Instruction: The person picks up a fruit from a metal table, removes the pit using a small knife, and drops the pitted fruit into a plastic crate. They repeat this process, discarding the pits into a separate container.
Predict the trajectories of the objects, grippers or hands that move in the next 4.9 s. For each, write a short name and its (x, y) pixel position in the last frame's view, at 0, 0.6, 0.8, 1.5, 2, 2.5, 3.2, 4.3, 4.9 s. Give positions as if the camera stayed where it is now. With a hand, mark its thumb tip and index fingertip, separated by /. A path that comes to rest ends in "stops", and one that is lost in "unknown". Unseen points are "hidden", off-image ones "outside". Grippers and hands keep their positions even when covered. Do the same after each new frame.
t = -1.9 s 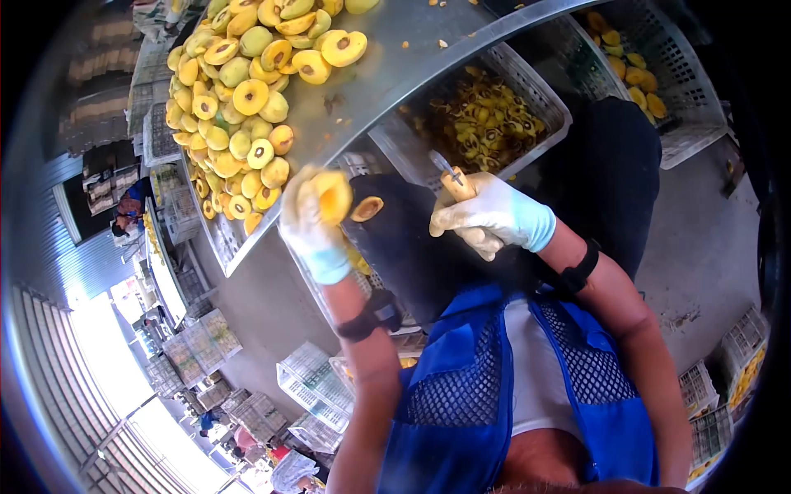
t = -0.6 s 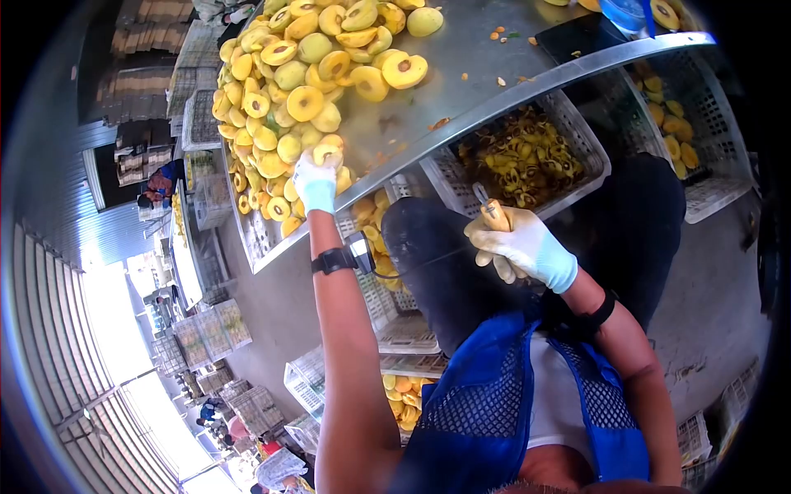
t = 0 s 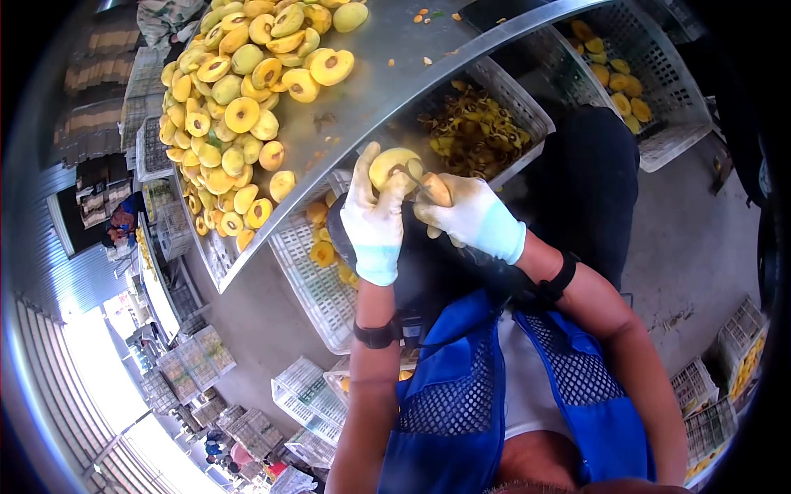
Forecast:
small pitting knife with wooden handle: (430, 184) (440, 190) (440, 195) (435, 205) (434, 213) (436, 205) (433, 211) stops
pale yellow peach half: (394, 168) (412, 177) (413, 183) (417, 192) (418, 192) (418, 190) (422, 193) stops
left hand: (400, 173)/(374, 151) (433, 193)/(402, 151) (444, 198)/(408, 156) (437, 202)/(409, 159) (422, 166)/(434, 178) (381, 189)/(404, 158) (388, 160)/(421, 171) (407, 160)/(426, 165) (390, 165)/(426, 172)
right hand: (418, 209)/(425, 208) (427, 224)/(437, 231) (436, 235)/(445, 242) (440, 230)/(447, 241) (450, 236)/(451, 242) (448, 231)/(451, 238) (439, 246)/(447, 252) (432, 252)/(443, 260) (434, 256)/(442, 263)

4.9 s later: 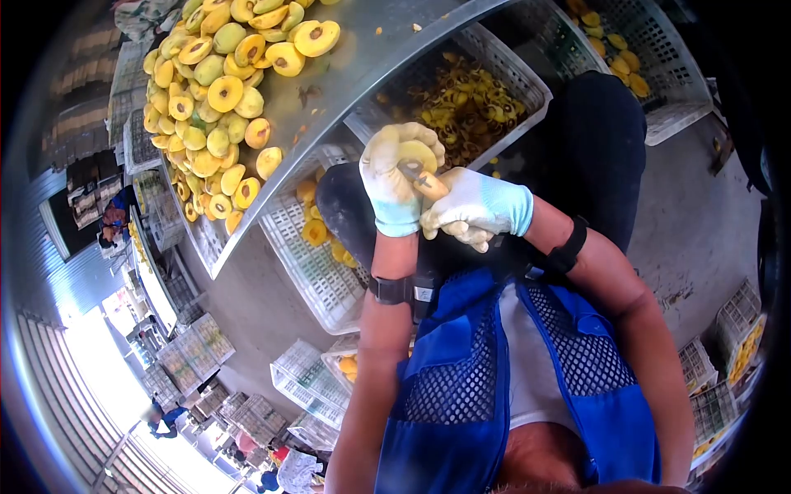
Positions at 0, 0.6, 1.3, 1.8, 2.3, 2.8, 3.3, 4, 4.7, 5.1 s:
small pitting knife with wooden handle: (426, 183) (422, 185) (421, 181) (426, 173) (425, 174) (432, 153) (428, 154) (430, 143) (434, 140) (438, 146)
pale yellow peach half: (415, 161) (405, 161) (398, 150) (397, 152) (404, 158) (346, 180) hidden hidden hidden hidden
golden peach half: (284, 58) (284, 58) (284, 58) (284, 58) (284, 58) (284, 58) (284, 58) (308, 75) (400, 119) (415, 120)
brown peach pit: hidden hidden hidden hidden hidden (417, 141) (416, 138) (416, 125) (427, 119) hidden
left hand: (379, 130)/(418, 137) (364, 131)/(399, 132) (360, 130)/(386, 114) (406, 176)/(388, 116) (402, 178)/(395, 125) (349, 192)/(337, 145) (301, 96)/(281, 77) (309, 76)/(297, 75) (404, 137)/(367, 107) (414, 144)/(382, 99)
right hand: (429, 225)/(437, 233) (426, 228)/(436, 232) (414, 221)/(426, 224) (421, 207)/(431, 212) (431, 182)/(441, 180) (435, 165)/(444, 166) (427, 172)/(435, 176) (423, 165)/(432, 168) (420, 171)/(427, 178) (430, 182)/(431, 188)

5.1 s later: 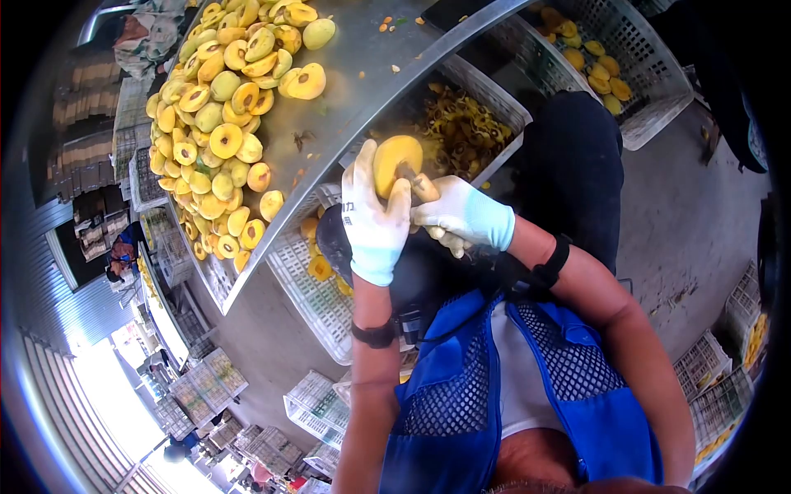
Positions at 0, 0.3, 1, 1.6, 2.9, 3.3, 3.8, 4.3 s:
small pitting knife with wooden handle: (420, 185) (416, 193) (413, 213) (411, 203) (418, 176) (417, 179) (420, 181) (435, 159)
golden peach half: (397, 164) (399, 174) (404, 185) (331, 206) hidden hidden hidden hidden
large yellow peach half: (307, 82) (307, 82) (307, 82) (307, 82) (356, 117) (379, 162) (387, 172) (409, 193)
peach pit with orange flesh: hidden hidden hidden (400, 187) (407, 158) hidden hidden hidden
left hand: (398, 185)/(366, 146) (422, 192)/(375, 148) (374, 175)/(385, 155) (290, 204)/(307, 183) (361, 129)/(324, 94) (385, 171)/(347, 140) (393, 181)/(357, 155) (438, 205)/(394, 160)
right hand: (415, 220)/(417, 225) (416, 232)/(424, 235) (413, 250)/(425, 262) (407, 244)/(415, 253) (404, 203)/(410, 208) (405, 208)/(410, 207) (405, 203)/(411, 201) (410, 171)/(420, 196)

